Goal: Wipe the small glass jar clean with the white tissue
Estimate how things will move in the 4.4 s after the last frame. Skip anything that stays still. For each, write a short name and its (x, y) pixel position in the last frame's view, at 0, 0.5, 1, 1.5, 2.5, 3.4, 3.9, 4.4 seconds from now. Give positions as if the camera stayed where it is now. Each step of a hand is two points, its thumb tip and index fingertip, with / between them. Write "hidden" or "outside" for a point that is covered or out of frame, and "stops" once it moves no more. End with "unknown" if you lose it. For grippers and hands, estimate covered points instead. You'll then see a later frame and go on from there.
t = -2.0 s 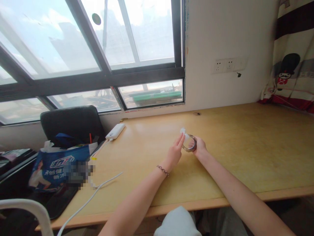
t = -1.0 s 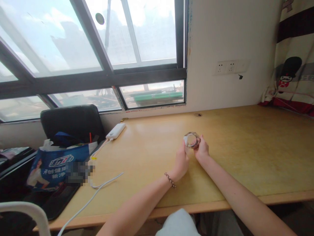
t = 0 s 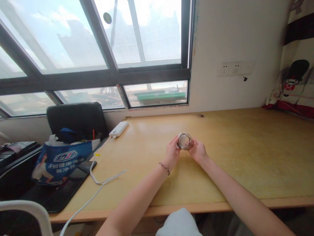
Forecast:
small glass jar: (184, 142) (186, 141) (189, 139) (193, 138) (184, 141) (192, 138) stops
white tissue: (181, 144) (180, 142) (182, 136) (192, 138) (190, 137) (193, 139) (186, 136) (194, 140)
left hand: (179, 138)/(181, 135) (180, 140)/(181, 137) (184, 141)/(186, 137) (191, 149)/(196, 142) (190, 148)/(195, 141) (194, 152)/(197, 143) (191, 149)/(190, 138) (198, 157)/(200, 145)
right hand: (193, 136)/(191, 139) (193, 138)/(192, 143) (196, 137)/(196, 138) (201, 135)/(200, 138) (192, 139)/(191, 139) (200, 137)/(200, 138) (197, 136)/(196, 137) (198, 136)/(197, 137)

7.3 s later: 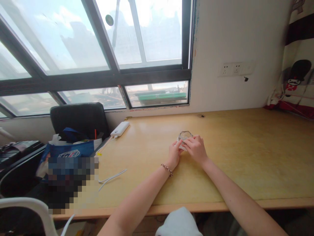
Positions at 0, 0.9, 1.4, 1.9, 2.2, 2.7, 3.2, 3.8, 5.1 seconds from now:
small glass jar: (186, 138) (227, 123) (224, 123) stops
white tissue: (183, 146) (183, 143) (184, 143) (184, 144) (185, 149) (188, 147) (188, 151) (187, 152) (187, 144)
right hand: (183, 145)/(185, 145) (227, 126)/(230, 127) (224, 126)/(226, 126) (219, 126)/(221, 122) (185, 142)/(184, 142) (192, 139)/(191, 140) (191, 142)/(192, 140) (192, 140)/(193, 139) (196, 141)/(194, 140)

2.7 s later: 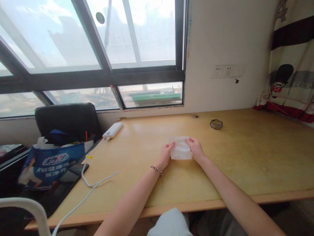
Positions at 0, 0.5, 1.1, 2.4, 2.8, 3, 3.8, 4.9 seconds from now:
white tissue: (181, 149) (181, 153) (180, 154) (180, 145) (182, 145) (182, 144) (185, 143) (182, 143)
left hand: (176, 144)/(179, 145) (178, 146)/(180, 147) (176, 144)/(178, 147) (173, 145)/(175, 142) (174, 149)/(175, 149) (175, 149)/(178, 149) (176, 147)/(180, 149) (180, 150)/(182, 147)
right hand: (185, 140)/(185, 141) (184, 144)/(185, 141) (185, 142)/(187, 141) (189, 143)/(187, 141) (190, 139)/(188, 140) (189, 139)/(189, 136) (192, 138)/(193, 133) (184, 141)/(179, 138)

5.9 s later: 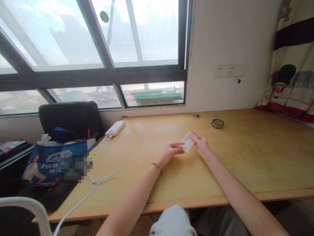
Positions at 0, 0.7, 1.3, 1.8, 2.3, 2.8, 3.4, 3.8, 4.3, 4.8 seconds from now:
white tissue: (187, 142) (184, 139) (185, 143) (188, 141) (209, 140) (226, 142) (230, 142) stops
left hand: (183, 149)/(184, 144) (178, 145)/(180, 142) (179, 146)/(181, 144) (183, 151)/(186, 150) (183, 152)/(185, 152) (183, 151)/(185, 152) (179, 148)/(182, 148) (181, 148)/(181, 150) (182, 148)/(179, 153) (182, 149)/(179, 153)
right hand: (192, 139)/(192, 132) (192, 138)/(193, 133) (192, 139)/(190, 135) (186, 144)/(185, 147) (207, 142)/(206, 145) (222, 143)/(224, 144) (208, 141)/(208, 143) (206, 141)/(208, 147) (207, 140)/(208, 144) (207, 141)/(210, 148)

